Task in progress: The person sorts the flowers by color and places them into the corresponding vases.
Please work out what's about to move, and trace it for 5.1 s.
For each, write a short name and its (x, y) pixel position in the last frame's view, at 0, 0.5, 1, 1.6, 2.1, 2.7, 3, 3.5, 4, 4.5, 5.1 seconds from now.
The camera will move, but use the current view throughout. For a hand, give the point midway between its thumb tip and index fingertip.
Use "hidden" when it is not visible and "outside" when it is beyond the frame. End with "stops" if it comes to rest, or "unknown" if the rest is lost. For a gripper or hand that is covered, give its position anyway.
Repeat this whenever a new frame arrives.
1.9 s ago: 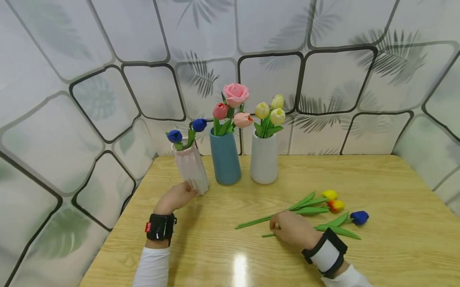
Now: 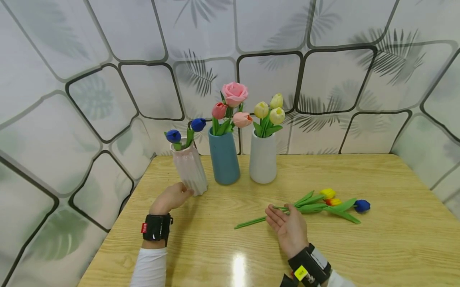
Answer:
blue tulip: (328, 209) (324, 209) (319, 209) (322, 204) (310, 195) (302, 185) (291, 179) (266, 185) (234, 163) (209, 132) (190, 128)
left hand: (191, 192) (191, 191) (192, 190) (191, 193) (182, 179) stops
right hand: (285, 203) (287, 203) (286, 204) (283, 202) (276, 200) (263, 191) (252, 182) (224, 164) (201, 148) (191, 139) (185, 144)

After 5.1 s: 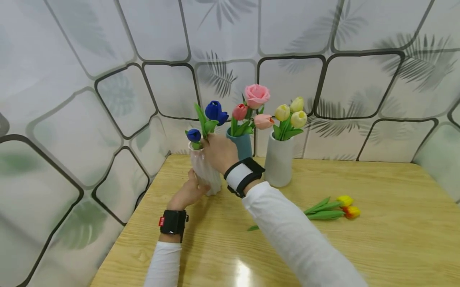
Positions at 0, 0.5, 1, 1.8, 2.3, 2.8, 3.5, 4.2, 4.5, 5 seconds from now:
blue tulip: (208, 128) (196, 134) stops
yellow tulip: (313, 210) (313, 210) (313, 210) (313, 210) (313, 210) (314, 210) (315, 215) (310, 196) (321, 200) (327, 202)
left hand: (200, 177) (200, 176) (199, 176) (199, 177) (205, 190) (208, 193) (209, 192) (211, 193) (216, 201) (240, 198)
right hand: (203, 144) (202, 147) (206, 151) (225, 203) (273, 216) (281, 225) (281, 228) (284, 201) (292, 200) (297, 197)

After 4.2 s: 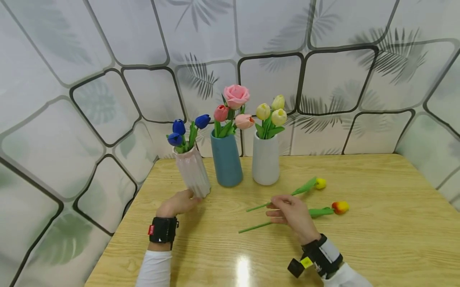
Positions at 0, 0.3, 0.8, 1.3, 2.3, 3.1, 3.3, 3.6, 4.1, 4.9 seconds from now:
yellow tulip: (295, 193) (306, 196) (311, 198) (327, 185) (325, 150) (275, 109) (267, 116) (273, 125) stops
left hand: (199, 196) (204, 204) (228, 199) (248, 186) (255, 170) (255, 176) (255, 176) (255, 176) (254, 177) (254, 190)
right hand: (271, 199) (279, 197) (284, 194) (288, 185) (287, 137) (273, 137) (270, 136) (274, 135) (273, 175) (268, 216)

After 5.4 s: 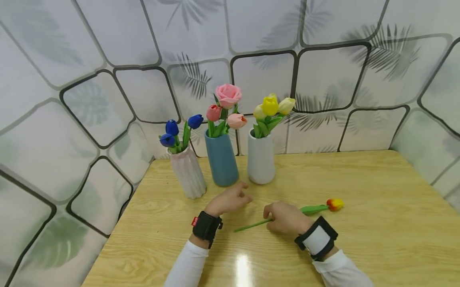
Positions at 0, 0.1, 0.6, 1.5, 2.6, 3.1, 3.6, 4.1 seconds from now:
red and yellow tulip: (302, 210) (301, 210) (301, 211) (314, 189) (331, 181) (340, 189) (309, 152) (302, 118)
left hand: (250, 191) (250, 191) (250, 193) (241, 188) (250, 176) stops
right hand: (267, 223) (267, 222) (266, 219) (287, 187) (302, 177) (298, 164) (272, 137) (271, 124)

